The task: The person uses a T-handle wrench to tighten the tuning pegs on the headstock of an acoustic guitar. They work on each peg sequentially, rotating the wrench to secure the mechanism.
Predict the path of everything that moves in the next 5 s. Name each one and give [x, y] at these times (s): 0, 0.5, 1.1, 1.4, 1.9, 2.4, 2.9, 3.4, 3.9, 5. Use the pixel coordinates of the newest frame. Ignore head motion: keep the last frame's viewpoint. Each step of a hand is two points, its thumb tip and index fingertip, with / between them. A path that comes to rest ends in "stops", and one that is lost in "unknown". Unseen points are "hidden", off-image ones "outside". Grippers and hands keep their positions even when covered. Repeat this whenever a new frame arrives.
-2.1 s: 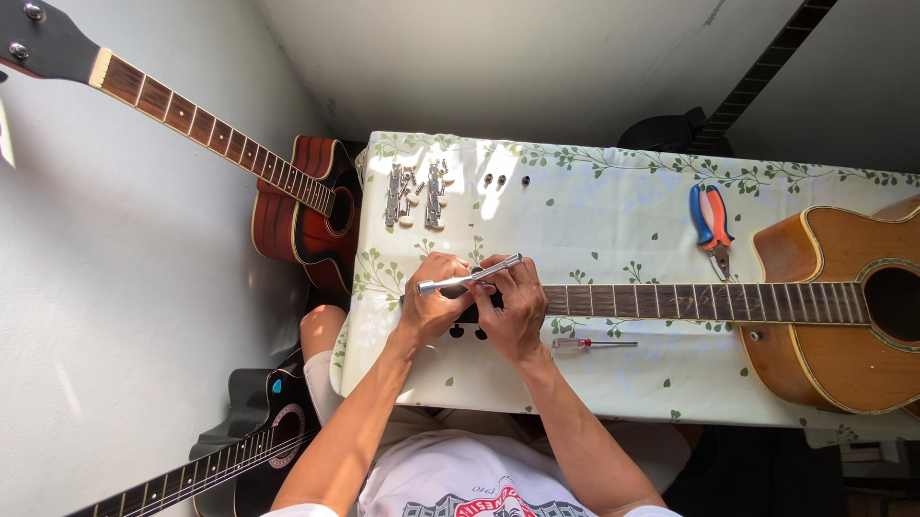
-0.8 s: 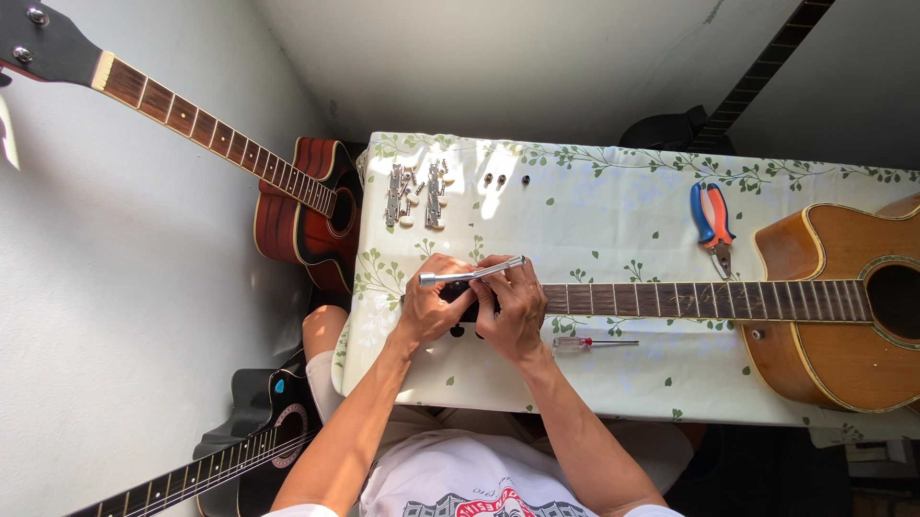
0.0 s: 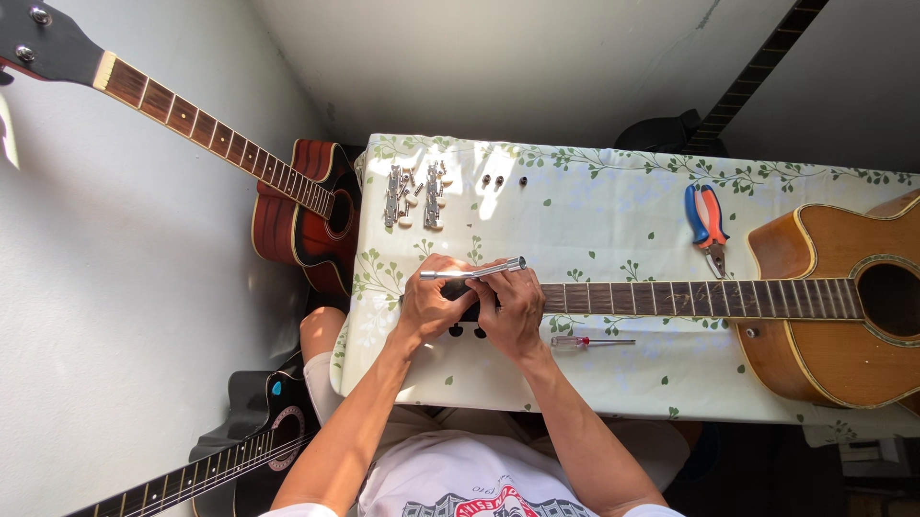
silver three-way socket wrench: [473, 274] [510, 267] [566, 344] [542, 343] [540, 343] [539, 343] [537, 343] [538, 341] [537, 340] [546, 339]
small black tuner bushing nut: hidden hidden hidden hidden [478, 278] [490, 275] [487, 244] hidden hidden [512, 181]
left hand: [480, 287]/[474, 278] [482, 291]/[476, 277] [482, 289]/[480, 282] [484, 287]/[482, 281] [480, 280]/[478, 261] [489, 280]/[488, 265] [487, 247]/[484, 237] [502, 242]/[500, 230] [500, 239]/[501, 230] [511, 173]/[516, 157]
right hand: [471, 279]/[471, 276] [492, 266]/[487, 267] [549, 347]/[547, 355] [532, 345]/[529, 356] [528, 346]/[524, 356] [526, 346]/[524, 357] [526, 346]/[524, 356] [527, 343]/[526, 354] [527, 344]/[524, 353] [539, 346]/[528, 344]

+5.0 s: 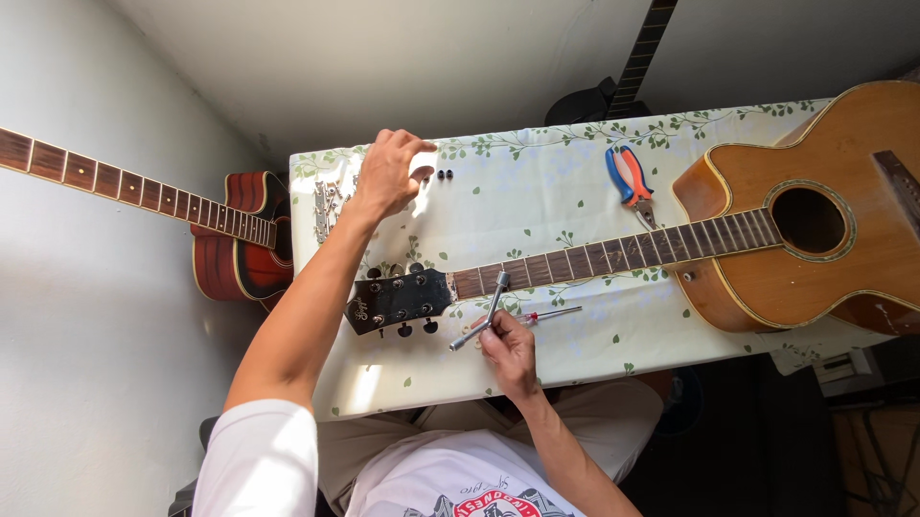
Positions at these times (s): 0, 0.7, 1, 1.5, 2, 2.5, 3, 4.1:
silver three-way socket wrench: [489, 322] [465, 285] [402, 262] [366, 279] [358, 287] [357, 285] [360, 278] [358, 270]
left hand: [430, 169]/[432, 153] [357, 294]/[362, 282] [358, 290]/[365, 271] [363, 290]/[370, 278] [375, 293]/[375, 287] [383, 296]/[384, 288] stops
right hand: [482, 330]/[473, 331] [447, 291]/[456, 265] [394, 269]/[389, 258] [366, 282]/[368, 282] [356, 296]/[362, 295] [357, 288]/[358, 291] [361, 276]/[362, 281] [356, 268]/[354, 274]

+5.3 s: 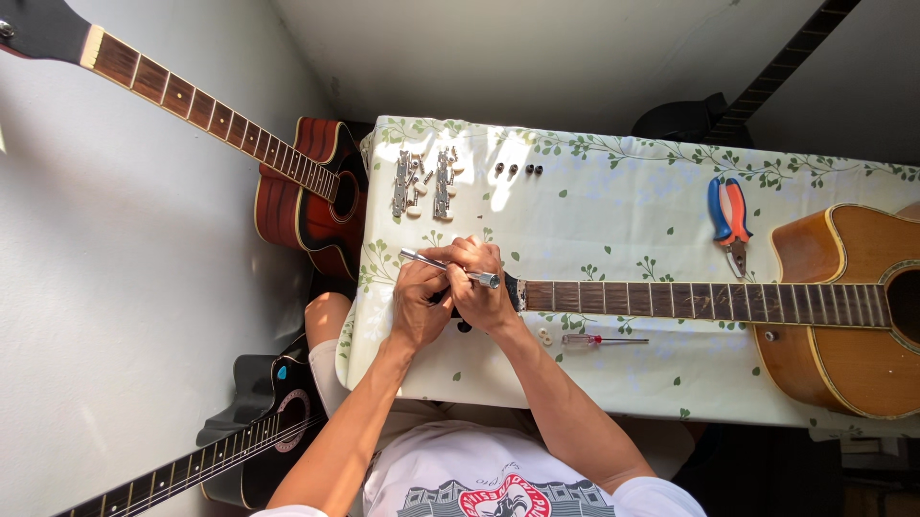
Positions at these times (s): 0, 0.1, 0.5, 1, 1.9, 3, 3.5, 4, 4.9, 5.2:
right hand: [450, 263]/[423, 257] [450, 264]/[423, 257] [452, 262]/[424, 257] [453, 264]/[435, 272] [406, 286]/[405, 256] [398, 295]/[424, 296] [417, 315]/[413, 302] [444, 284]/[436, 266] [456, 288]/[456, 275] [446, 280]/[452, 283]

